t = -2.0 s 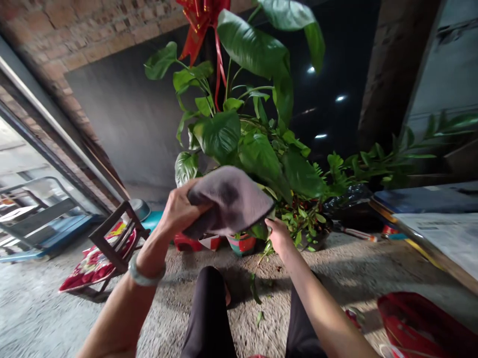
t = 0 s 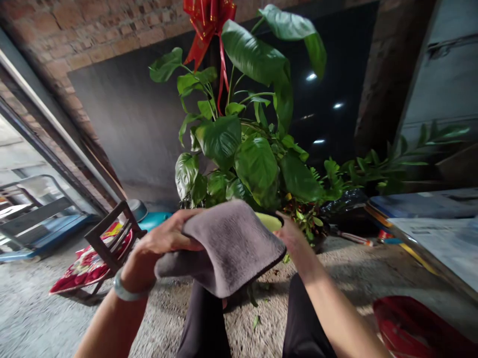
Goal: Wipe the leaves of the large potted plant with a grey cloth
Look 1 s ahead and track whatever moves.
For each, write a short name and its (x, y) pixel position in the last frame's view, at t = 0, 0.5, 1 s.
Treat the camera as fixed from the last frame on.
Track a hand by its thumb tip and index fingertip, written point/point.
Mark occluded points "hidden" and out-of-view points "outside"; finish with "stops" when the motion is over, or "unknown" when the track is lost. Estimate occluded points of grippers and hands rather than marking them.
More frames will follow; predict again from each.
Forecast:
grey cloth: (228, 247) (233, 227) (235, 258)
left hand: (204, 246)/(216, 220) (228, 222)/(228, 213) (237, 262)/(237, 244)
right hand: (267, 211)/(269, 212) (253, 235)/(257, 233) (254, 236)/(255, 233)

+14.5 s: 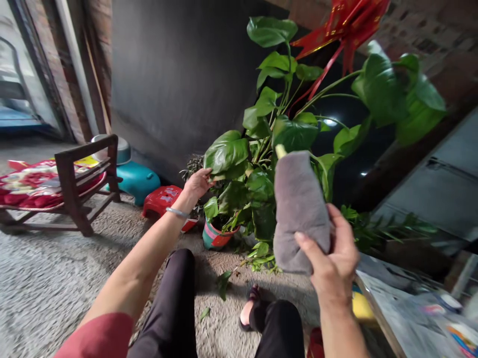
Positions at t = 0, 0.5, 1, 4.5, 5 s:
grey cloth: (300, 211) (243, 239) (228, 239) (426, 310) (417, 263)
left hand: (212, 169)/(208, 168) (223, 191)/(217, 191) (221, 198)/(215, 199) (339, 224)/(331, 212) (281, 220)/(280, 212)
right hand: (299, 231)/(324, 206) (253, 241)/(252, 213) (235, 254)/(235, 226) (443, 331)/(423, 319) (422, 278)/(405, 270)

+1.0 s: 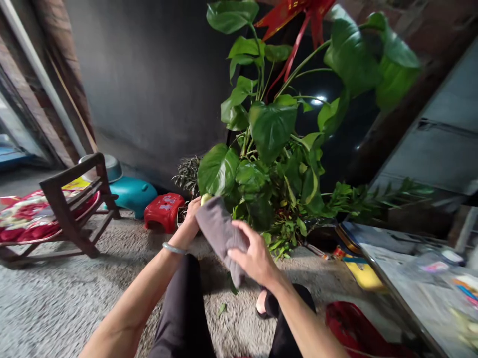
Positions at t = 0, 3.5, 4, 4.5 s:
grey cloth: (223, 237) (424, 270) (407, 227) hidden
left hand: (214, 197)/(208, 199) (332, 202)/(324, 191) (276, 208)/(274, 201) (276, 210)/(275, 202)
right hand: (232, 250)/(228, 223) (441, 287)/(422, 279) (412, 241)/(397, 235) unknown

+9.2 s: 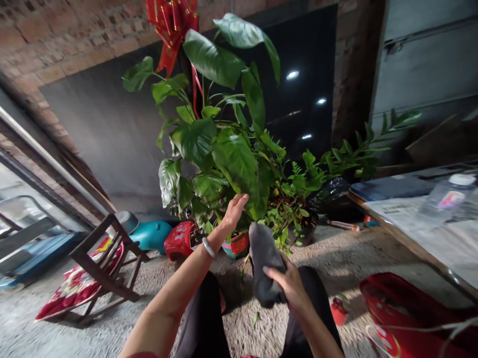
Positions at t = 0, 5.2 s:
grey cloth: (265, 263) (242, 174)
right hand: (264, 260)/(265, 249) (244, 187)/(253, 159)

